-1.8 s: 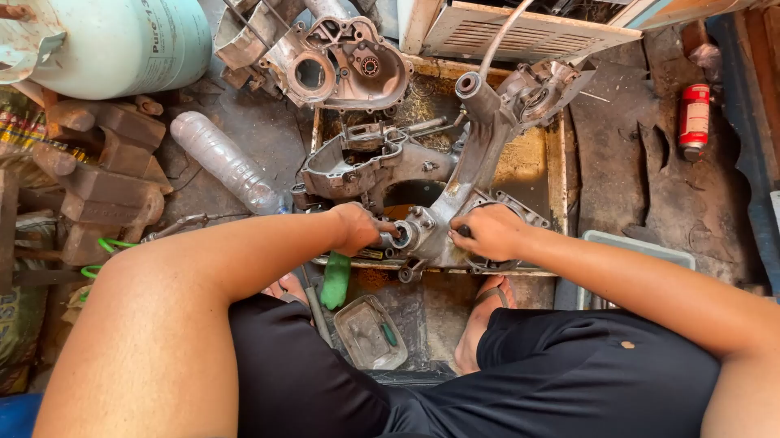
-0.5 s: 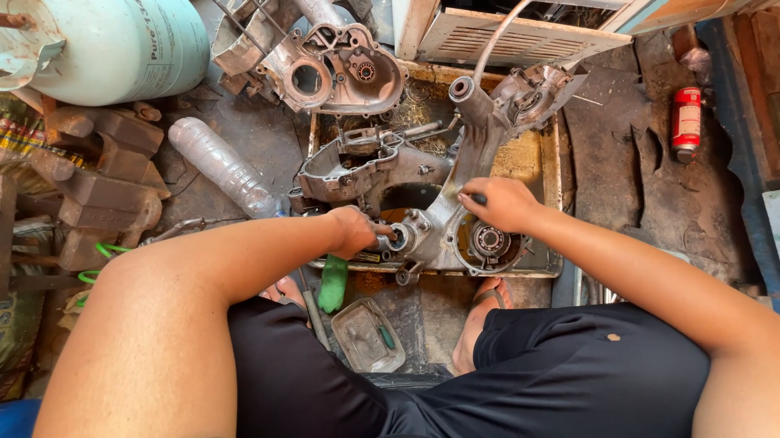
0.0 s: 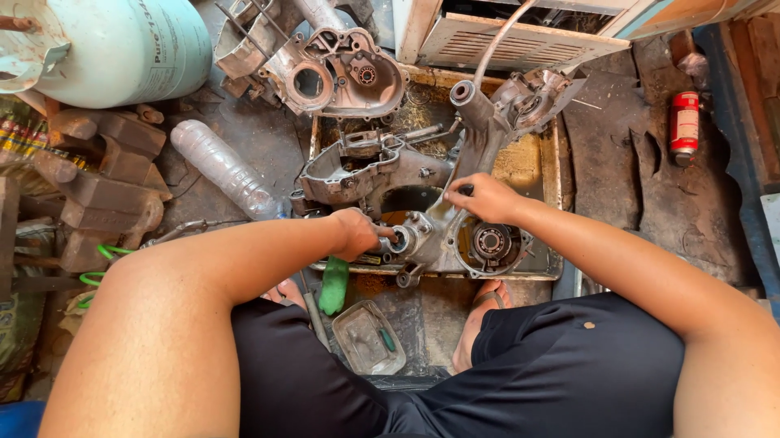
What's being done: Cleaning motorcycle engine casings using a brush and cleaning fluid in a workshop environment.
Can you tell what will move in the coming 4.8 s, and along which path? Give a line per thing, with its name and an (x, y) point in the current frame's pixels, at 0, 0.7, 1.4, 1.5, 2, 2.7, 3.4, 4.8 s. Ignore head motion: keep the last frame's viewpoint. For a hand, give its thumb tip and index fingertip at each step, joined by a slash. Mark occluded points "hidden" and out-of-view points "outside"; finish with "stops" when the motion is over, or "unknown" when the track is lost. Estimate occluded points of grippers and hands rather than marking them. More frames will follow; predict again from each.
silver engine casing half with long arm: (448, 215) (450, 203) (451, 204) (452, 203) (452, 203) (453, 206) (468, 203) (481, 215)
paintbrush with black and yellow handle: (453, 197) (449, 223) (437, 259) (437, 260) (438, 256) (440, 244) (531, 165) (616, 211)
left hand: (358, 251)/(368, 250) (358, 250)/(368, 249) (356, 250)/(366, 249) (355, 249)/(365, 249) (357, 248)/(365, 248) (358, 249)/(367, 248) (411, 217)/(415, 203) (446, 220)/(422, 220)
right hand: (448, 199)/(446, 203) (438, 231)/(447, 234) (432, 267)/(437, 261) (435, 268)/(442, 261) (447, 280)/(452, 270) (451, 268)/(454, 257) (535, 167)/(522, 176) (524, 206)/(545, 215)

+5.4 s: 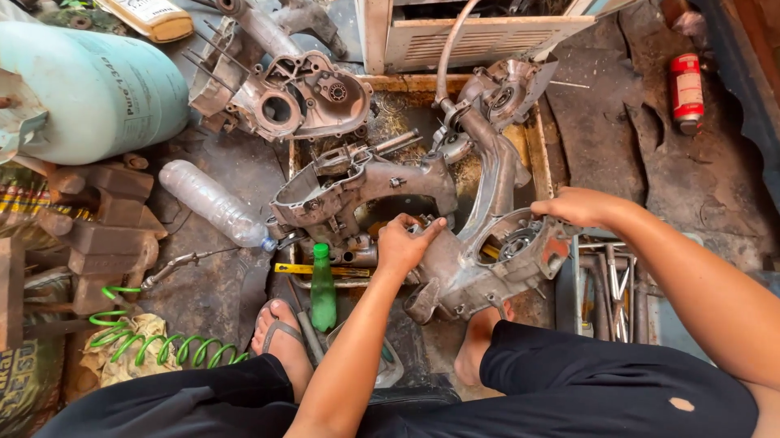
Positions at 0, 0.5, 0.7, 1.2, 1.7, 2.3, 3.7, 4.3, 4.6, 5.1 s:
silver engine casing half with long arm: (481, 249) (507, 245) (500, 237) (485, 236) (482, 224) (464, 220) (447, 197) (457, 216) (469, 223) (464, 217)
paintbrush with black and yellow handle: hidden hidden hidden (641, 190) (629, 188) hidden hidden (521, 246) (457, 290) (439, 283)
left hand: (444, 223)/(420, 231) (456, 216)/(445, 225) (449, 211)/(437, 219) (432, 216)/(423, 222) (483, 264)/(462, 211) (440, 259)/(434, 224) (412, 231)/(412, 203) (428, 250)/(421, 215) (437, 265)/(432, 219) (431, 256)/(421, 211)
right hand: (547, 209)/(564, 222) (558, 190)/(561, 192) (542, 186)/(553, 184) (518, 188)/(541, 203) (510, 184)/(530, 195) (500, 210)/(504, 195) (481, 188)/(480, 173) (516, 250)/(523, 242) (461, 311)/(465, 302) (434, 294)/(438, 283)

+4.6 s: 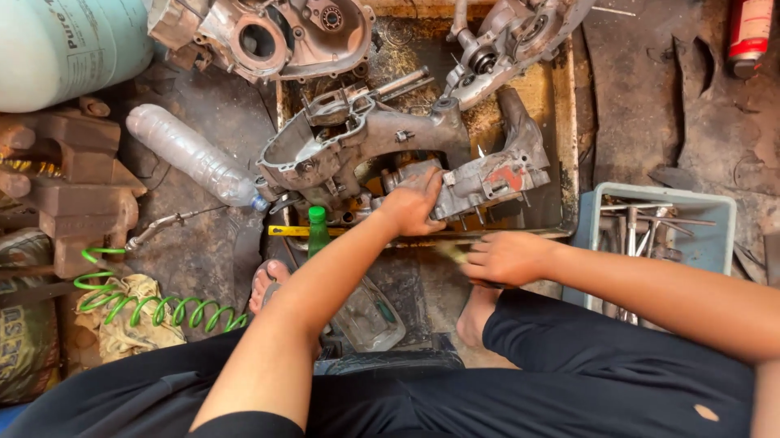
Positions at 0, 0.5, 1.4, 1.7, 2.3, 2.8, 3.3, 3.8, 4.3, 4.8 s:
silver engine casing half with long arm: (481, 181) (477, 175) (473, 172) (472, 172) (468, 173) (466, 168) (460, 190) (455, 192) (457, 196) (460, 228)
paintbrush with black and yellow handle: (466, 259) (445, 246) (552, 173) (591, 147) (552, 136) (560, 132) (586, 135) (586, 143) (552, 104) (457, 213)
left hand: (444, 227)/(440, 175) (438, 217)/(428, 166) (430, 216)/(420, 184) (429, 216)/(420, 182) (428, 216)/(419, 181) (425, 199)/(412, 177) (420, 188)/(414, 182) (415, 188)/(410, 180) (412, 195)/(394, 173) (419, 232)/(408, 210)
right hand: (469, 281)/(474, 271) (439, 257)/(444, 246) (526, 196)/(514, 163) (545, 179)/(516, 156) (517, 180)/(523, 168) (528, 199)/(525, 170) (543, 188)/(525, 169) (536, 205)/(517, 173) (525, 94)/(500, 103) (442, 212)/(453, 213)

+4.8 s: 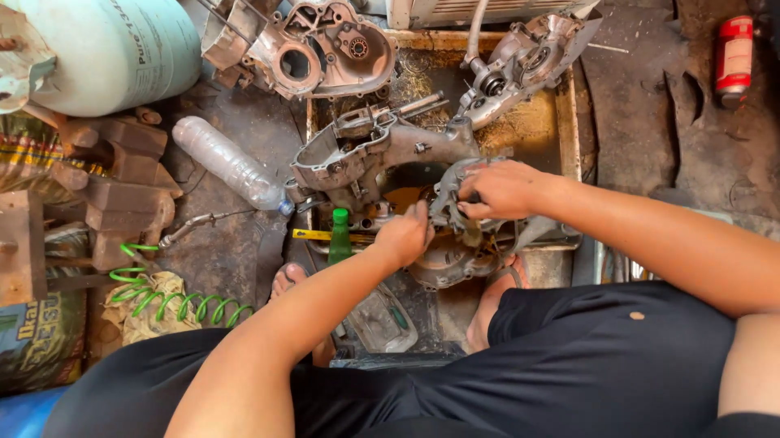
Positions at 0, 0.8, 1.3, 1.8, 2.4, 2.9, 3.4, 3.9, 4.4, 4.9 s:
silver engine casing half with long arm: (469, 227) (468, 201) (464, 204) (472, 209) (473, 207) (475, 206) (476, 206) (474, 206) stops
paintbrush with black and yellow handle: (468, 207) (546, 118) (586, 180) (581, 166) (580, 108) (454, 226) (439, 230) (437, 234) (442, 218) (446, 238)
left hand: (431, 230)/(421, 210) (424, 194)/(411, 185) (419, 187)/(414, 193) (429, 185)/(423, 201) (436, 202)/(418, 176) (381, 250)/(412, 234) (374, 251)/(415, 240) (375, 253)/(411, 239) (360, 249)/(400, 233) (357, 246)/(348, 243)
right hand: (455, 205)/(464, 208) (549, 114)/(524, 114) (532, 222)/(523, 193) (546, 231)/(534, 201) (561, 101)/(543, 108) (457, 240)/(458, 232) (433, 245)/(442, 239) (436, 246)/(441, 242) (433, 223)/(444, 222) (436, 244)/(439, 246)

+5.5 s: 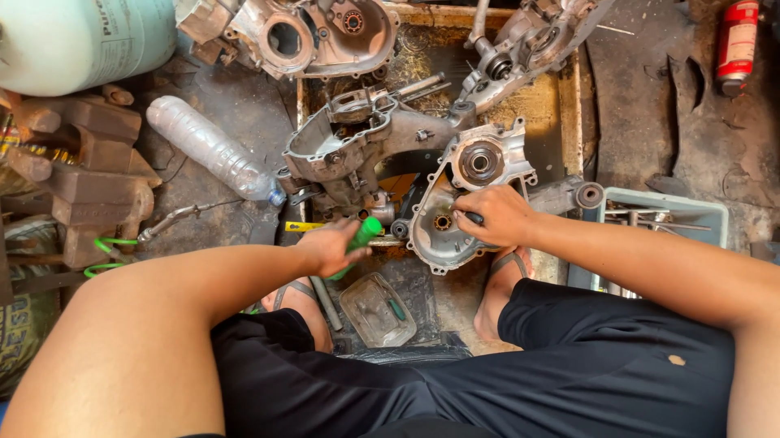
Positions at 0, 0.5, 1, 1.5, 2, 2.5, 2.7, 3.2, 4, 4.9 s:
paintbrush with black and yellow handle: (466, 213) (475, 205) (478, 205) (476, 205) (475, 207) (451, 231) (443, 229) (453, 227) (443, 221) (444, 226)
small green plastic bottle: (351, 249) (360, 275) (370, 271) (363, 254) (374, 209) (386, 256) (349, 248) (317, 244) (330, 245) (344, 271)
left hand: (370, 254)/(359, 227) (413, 275)/(399, 254) (416, 269)/(406, 255) (401, 240)/(396, 233) (407, 199)/(396, 189) (397, 271)/(407, 246) (362, 260)/(372, 235) (317, 244)/(328, 208) (327, 230)/(346, 205) (370, 252)/(406, 242)
right hand: (455, 217)/(468, 220) (477, 217)/(485, 214) (478, 218)/(486, 215) (476, 220)/(482, 217) (477, 222)/(483, 219) (447, 238)/(451, 234) (443, 244)/(445, 236) (462, 245)/(465, 240) (449, 237)/(451, 230) (442, 240)/(449, 234)

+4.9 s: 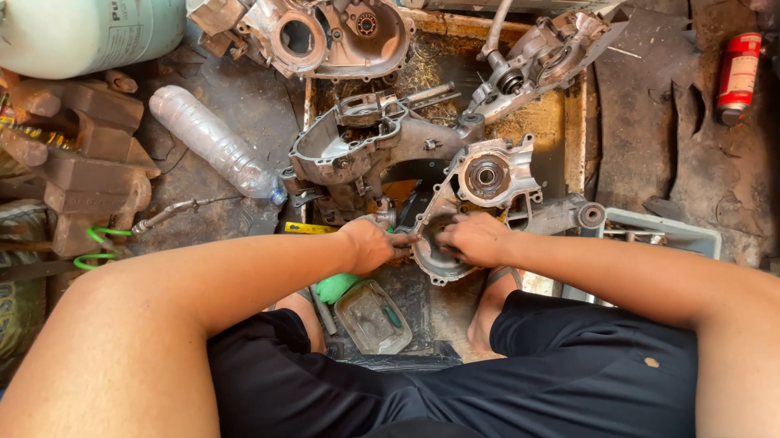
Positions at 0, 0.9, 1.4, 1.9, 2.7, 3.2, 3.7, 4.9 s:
right hand: (444, 253)/(451, 247) (448, 240)/(455, 238) (439, 246)/(431, 247) (449, 249)/(450, 253) (461, 263)/(465, 258) (440, 250)/(447, 250) (453, 253)/(458, 252) (436, 240)/(436, 250)

